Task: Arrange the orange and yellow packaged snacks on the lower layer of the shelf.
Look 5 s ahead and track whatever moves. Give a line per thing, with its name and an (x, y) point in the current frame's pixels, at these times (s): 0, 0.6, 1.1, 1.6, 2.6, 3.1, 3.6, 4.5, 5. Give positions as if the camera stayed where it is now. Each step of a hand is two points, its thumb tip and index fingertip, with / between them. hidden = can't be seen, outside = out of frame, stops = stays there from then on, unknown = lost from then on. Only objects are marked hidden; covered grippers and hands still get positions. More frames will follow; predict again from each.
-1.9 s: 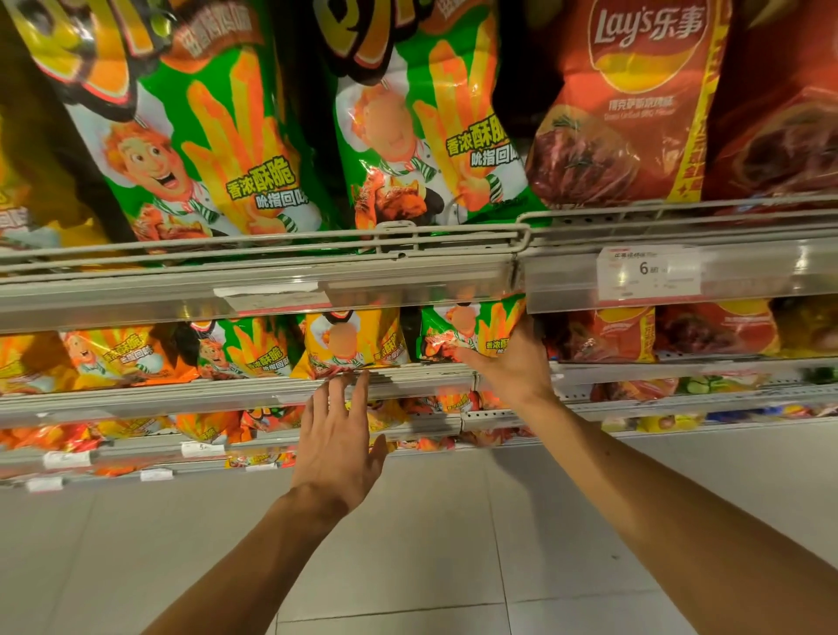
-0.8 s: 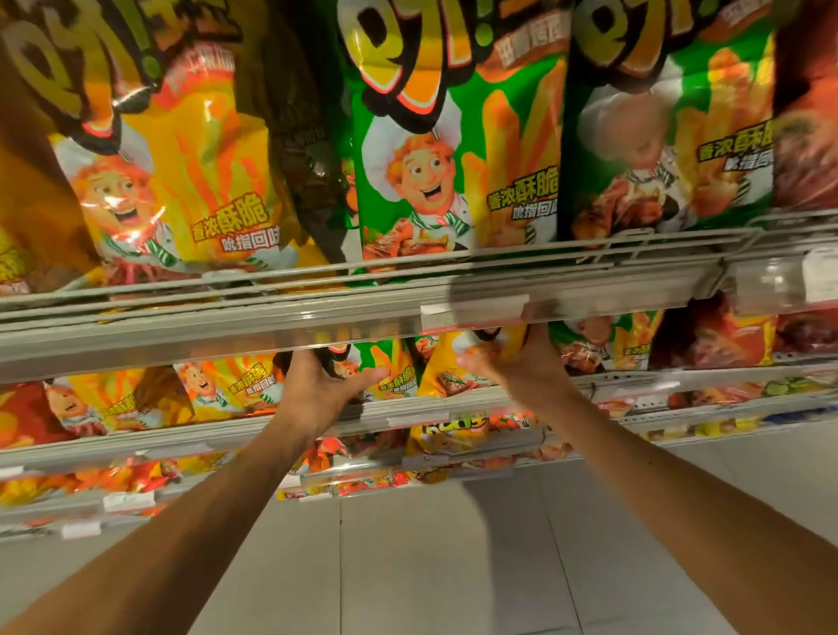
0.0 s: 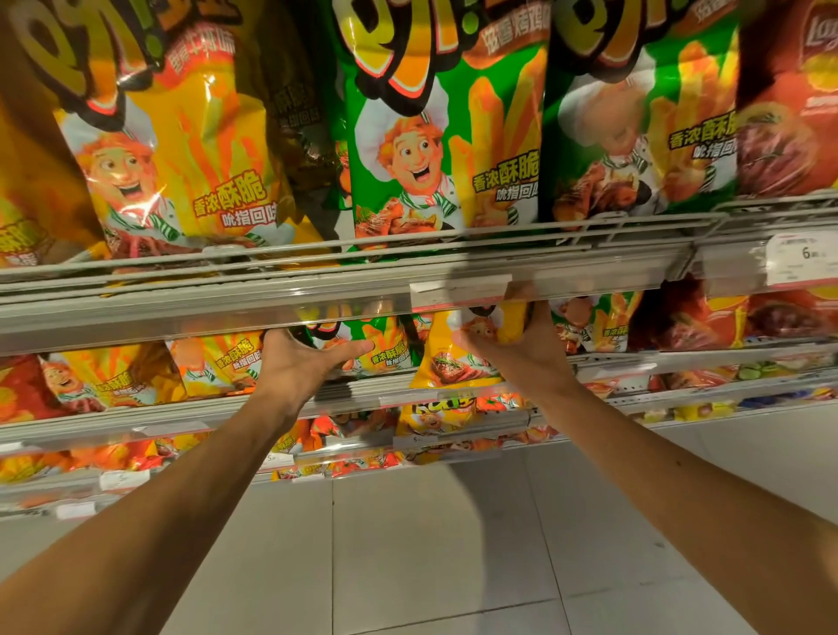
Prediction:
green potato stick bag: (363, 344) (433, 368) (473, 329) (465, 333) (504, 330) stops
yellow potato stick bag: (469, 344) (574, 379) (640, 427) (663, 411) (354, 383) (337, 344) (348, 346) stops
left hand: (372, 347)/(343, 337) (443, 388)/(408, 348) (492, 329)/(463, 320) (500, 348)/(482, 337) (234, 451)/(207, 398) (241, 453)/(202, 389) (247, 456)/(203, 388) (115, 444)/(102, 400) (106, 376)/(94, 362)
right hand: (457, 339)/(495, 300) (541, 415)/(585, 367) (605, 485)/(647, 427) (632, 469)/(668, 405) (323, 412)/(378, 365) (312, 339)/(371, 315) (320, 353)/(393, 321) (232, 395)/(283, 367) (187, 368)/(249, 329)

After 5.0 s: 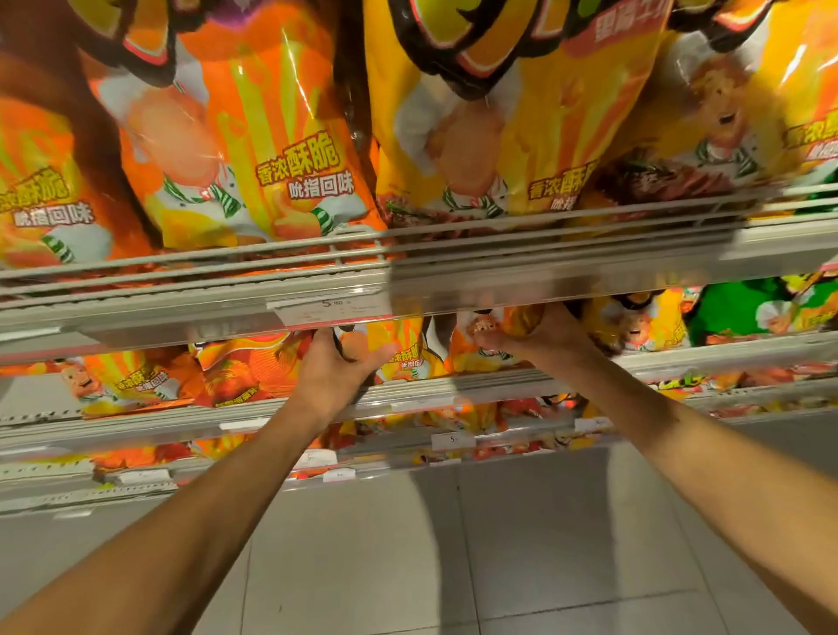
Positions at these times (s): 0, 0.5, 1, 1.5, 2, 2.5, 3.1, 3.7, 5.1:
orange potato stick bag: (484, 340) (494, 338) (513, 348) (624, 401) (710, 452) (708, 462) (560, 432) (384, 362) (357, 349)
yellow potato stick bag: (390, 350) (388, 350) (389, 351) (455, 371) (509, 328) (524, 329) stops
left hand: (393, 349)/(360, 336) (404, 348)/(374, 335) (392, 335)/(364, 358) (479, 392)/(446, 360) (541, 340)/(480, 325) (546, 338)/(506, 319) (394, 431)/(364, 397) (289, 460)/(266, 391) (253, 483)/(252, 429)
right hand: (475, 340)/(502, 302) (476, 333)/(499, 305) (497, 342)/(514, 312) (613, 455)/(615, 397) (707, 517)/(695, 448) (715, 525)/(702, 452) (550, 494)/(576, 431) (346, 355)/(410, 314) (376, 367)/(405, 355)

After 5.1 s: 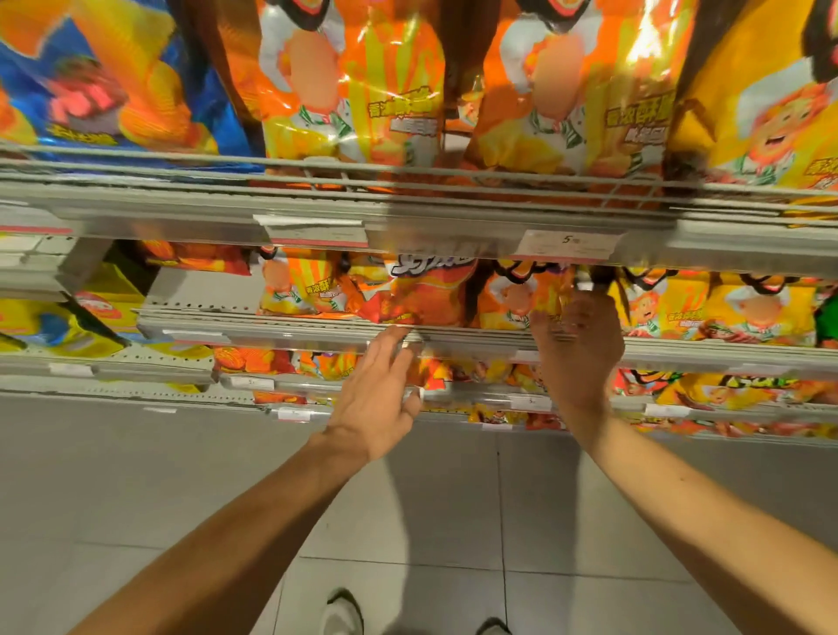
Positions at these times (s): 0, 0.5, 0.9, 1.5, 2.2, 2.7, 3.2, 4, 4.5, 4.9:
red-orange ridged chip bag: (412, 288) (412, 288) (403, 290) (407, 291) (515, 368) (545, 401) (523, 396) (271, 312) (283, 285) (286, 280)
orange potato stick bag: (304, 281) (304, 281) (302, 285) (292, 284) (357, 313) (415, 289) stops
left hand: (415, 391)/(415, 347) (299, 286)/(256, 266) (303, 280)/(283, 261) (297, 264)/(264, 282) (354, 321)/(347, 286) (429, 294)/(399, 276) (404, 296)/(400, 285) (215, 372)/(198, 298) (224, 376)/(199, 298) (227, 377)/(201, 299)
right hand: (539, 312)/(567, 305) (392, 309)/(448, 261) (380, 297)/(435, 265) (406, 283)/(428, 258) (487, 394)/(512, 378) (518, 435)/(537, 412) (497, 434)/(519, 404) (247, 330)/(299, 289) (265, 278)/(314, 258) (262, 291)/(332, 266)

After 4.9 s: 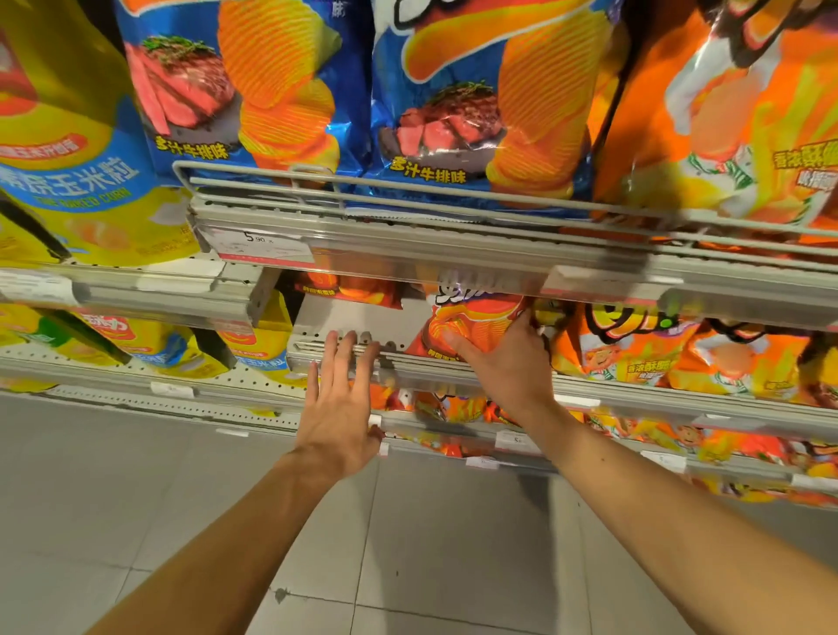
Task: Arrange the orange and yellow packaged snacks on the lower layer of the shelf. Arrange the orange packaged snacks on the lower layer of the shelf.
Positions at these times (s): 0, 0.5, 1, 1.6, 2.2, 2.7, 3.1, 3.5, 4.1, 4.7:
red-orange ridged chip bag: (469, 321) (471, 295) stops
orange potato stick bag: hidden hidden (468, 412) (468, 412) (460, 397) (459, 400) (457, 413) (440, 425) (509, 407) (532, 397)
red-orange ridged chip bag: hidden hidden (535, 441) (535, 441) (535, 408) (533, 412) (533, 417) (521, 442) (589, 462) (606, 497)
left hand: (381, 421)/(367, 334) (425, 382)/(374, 342) (460, 404)/(419, 373) (465, 416)/(428, 394) (471, 412)/(424, 360) (471, 414)/(445, 382) (474, 425)/(440, 386) (456, 441)/(421, 402) (528, 421)/(491, 396) (560, 423)/(514, 378)
right hand: (444, 332)/(502, 307) (473, 359)/(515, 314) (536, 411)/(551, 390) (576, 427)/(589, 420) (516, 405)/(566, 372) (514, 403)/(571, 372) (519, 407)/(555, 388) (504, 444)/(534, 416) (572, 465)/(594, 436) (592, 512)/(611, 463)

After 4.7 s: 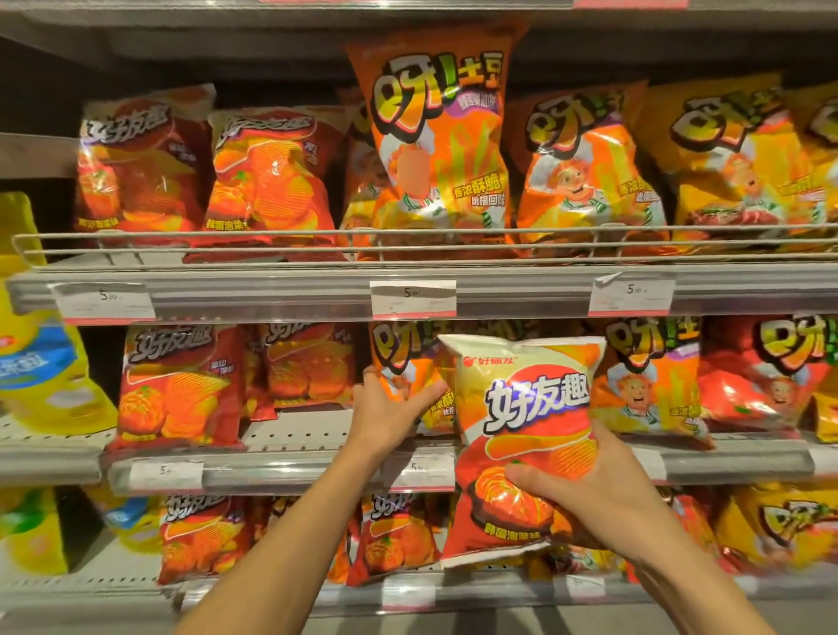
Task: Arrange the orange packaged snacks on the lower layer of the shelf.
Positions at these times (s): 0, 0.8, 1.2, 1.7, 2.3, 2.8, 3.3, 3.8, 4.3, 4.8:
red-orange ridged chip bag: (521, 445) (316, 388) (297, 383) stops
yellow potato stick bag: (526, 374) (526, 374) (526, 374) (526, 374) (526, 374) (526, 374) (512, 377) (528, 379) (552, 373) (546, 371)
orange potato stick bag: (648, 377) (648, 377) (648, 377) (648, 377) (648, 377) (648, 377) (640, 374) (641, 375) (665, 371) (671, 376)
left hand: (446, 383)/(394, 370) (296, 493)/(268, 439) (299, 521)/(276, 455) (300, 502)/(278, 455) (468, 428)/(466, 415) (553, 369)/(501, 341) (552, 363)/(479, 364) (567, 376)/(517, 376) (585, 367)/(531, 350) (569, 361)/(532, 352)
right hand: (510, 480)/(532, 425) (289, 387)/(357, 361) (265, 388)/(347, 364) (278, 423)/(358, 370) (588, 370)/(591, 370) (672, 364)/(703, 356) (630, 382)/(681, 341) (631, 393)/(665, 357) (653, 376)/(679, 360) (657, 378)/(664, 371)

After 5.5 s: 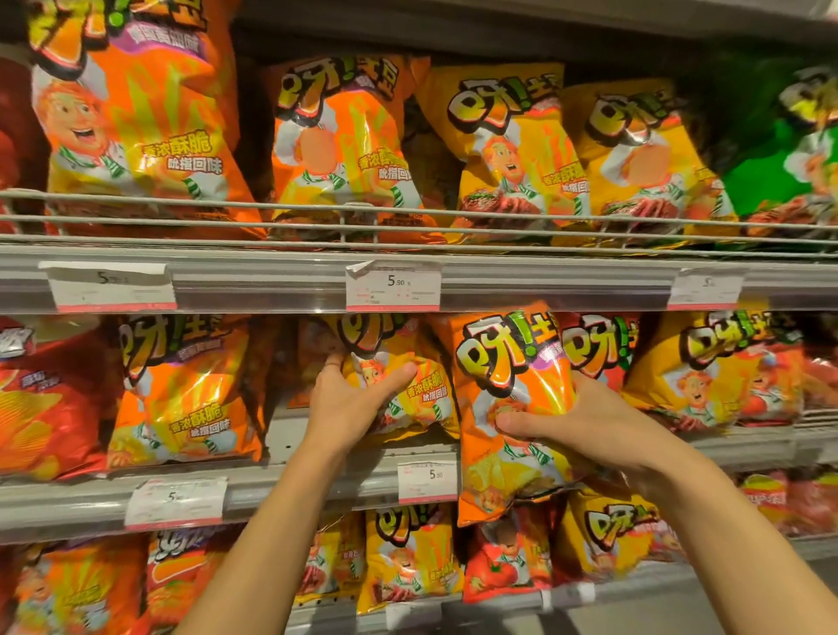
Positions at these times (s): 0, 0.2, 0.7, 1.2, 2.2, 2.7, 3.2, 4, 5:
yellow potato stick bag: (393, 376) (414, 375) (432, 363) (440, 368) (458, 378) stops
orange potato stick bag: (511, 408) (533, 413) (541, 444) (450, 450) (321, 379) (324, 386) stops
red potato stick bag: (600, 351) (600, 351) (600, 351) (600, 351) (600, 351) (600, 351) (600, 351) (600, 351) (602, 368)
left hand: (418, 368)/(371, 353) (441, 374)/(393, 356) (468, 393)/(429, 382) (404, 433)/(378, 397) (320, 544)/(293, 467) (368, 506)/(367, 488) (470, 408)/(452, 387) (547, 352)/(506, 322) (638, 384)/(584, 357)
right hand: (497, 423)/(508, 393) (518, 429)/(531, 400) (534, 471)/(536, 413) (441, 480)/(466, 415) (284, 390)/(357, 383) (313, 423)/(386, 373) (588, 399)/(596, 412) (647, 371)/(659, 372) (702, 390)/(710, 356)

